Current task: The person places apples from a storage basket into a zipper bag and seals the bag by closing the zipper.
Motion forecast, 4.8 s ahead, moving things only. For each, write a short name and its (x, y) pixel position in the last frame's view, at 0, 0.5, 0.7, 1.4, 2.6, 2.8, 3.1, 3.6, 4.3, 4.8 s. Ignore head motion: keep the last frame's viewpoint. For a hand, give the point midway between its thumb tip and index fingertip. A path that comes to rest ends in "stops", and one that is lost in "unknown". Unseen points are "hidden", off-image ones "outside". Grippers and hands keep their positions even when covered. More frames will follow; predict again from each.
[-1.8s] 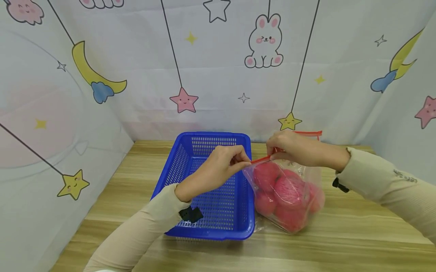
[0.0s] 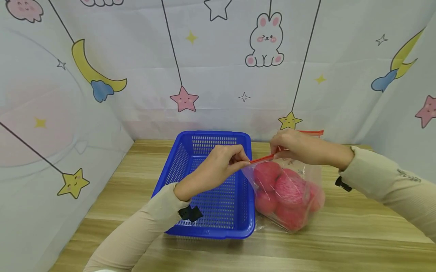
right hand: (269, 159) (270, 159) (270, 159) (272, 159) (275, 158) stops

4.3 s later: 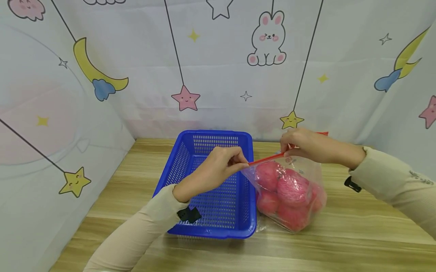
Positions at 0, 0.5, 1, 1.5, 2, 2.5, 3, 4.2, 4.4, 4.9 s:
right hand: (279, 157) (280, 157) (281, 157) (283, 157) (285, 156) (288, 155) (291, 155) (295, 154) stops

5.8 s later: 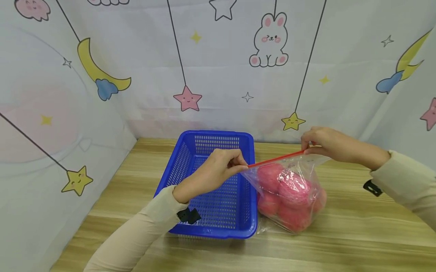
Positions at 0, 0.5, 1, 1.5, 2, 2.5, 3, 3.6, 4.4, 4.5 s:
right hand: (299, 154) (300, 154) (302, 154) (304, 154) (306, 154) (308, 154) (309, 154) (311, 154) (315, 153) (315, 154)

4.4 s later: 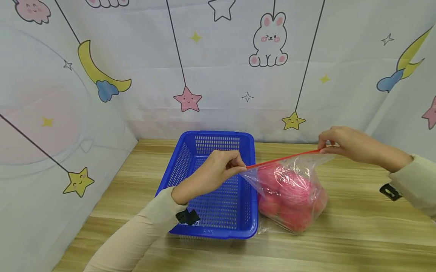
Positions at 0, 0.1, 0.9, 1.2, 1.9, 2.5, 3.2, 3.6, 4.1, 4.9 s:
clear zipper bag of red apples: (291, 189) (291, 189) (290, 189) (290, 189) (291, 189) (291, 189) (292, 188) (293, 188) (297, 188) (302, 193)
left hand: (241, 170) (241, 170) (240, 169) (240, 169) (239, 169) (239, 169) (240, 166) (242, 164) (246, 162) (251, 158)
right hand: (315, 153) (316, 153) (320, 153) (321, 153) (324, 153) (325, 154) (325, 151) (329, 149) (345, 153) (356, 163)

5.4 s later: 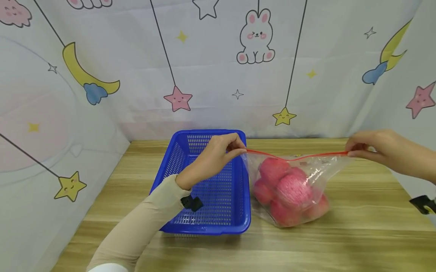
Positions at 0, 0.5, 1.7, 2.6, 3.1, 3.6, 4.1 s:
clear zipper bag of red apples: (292, 187) (290, 182) (289, 175) (289, 171) stops
left hand: (241, 152) (240, 147) (241, 138) (242, 137) stops
right hand: (341, 155) (336, 151) (320, 141) (313, 137) (309, 136) (308, 139) (309, 141)

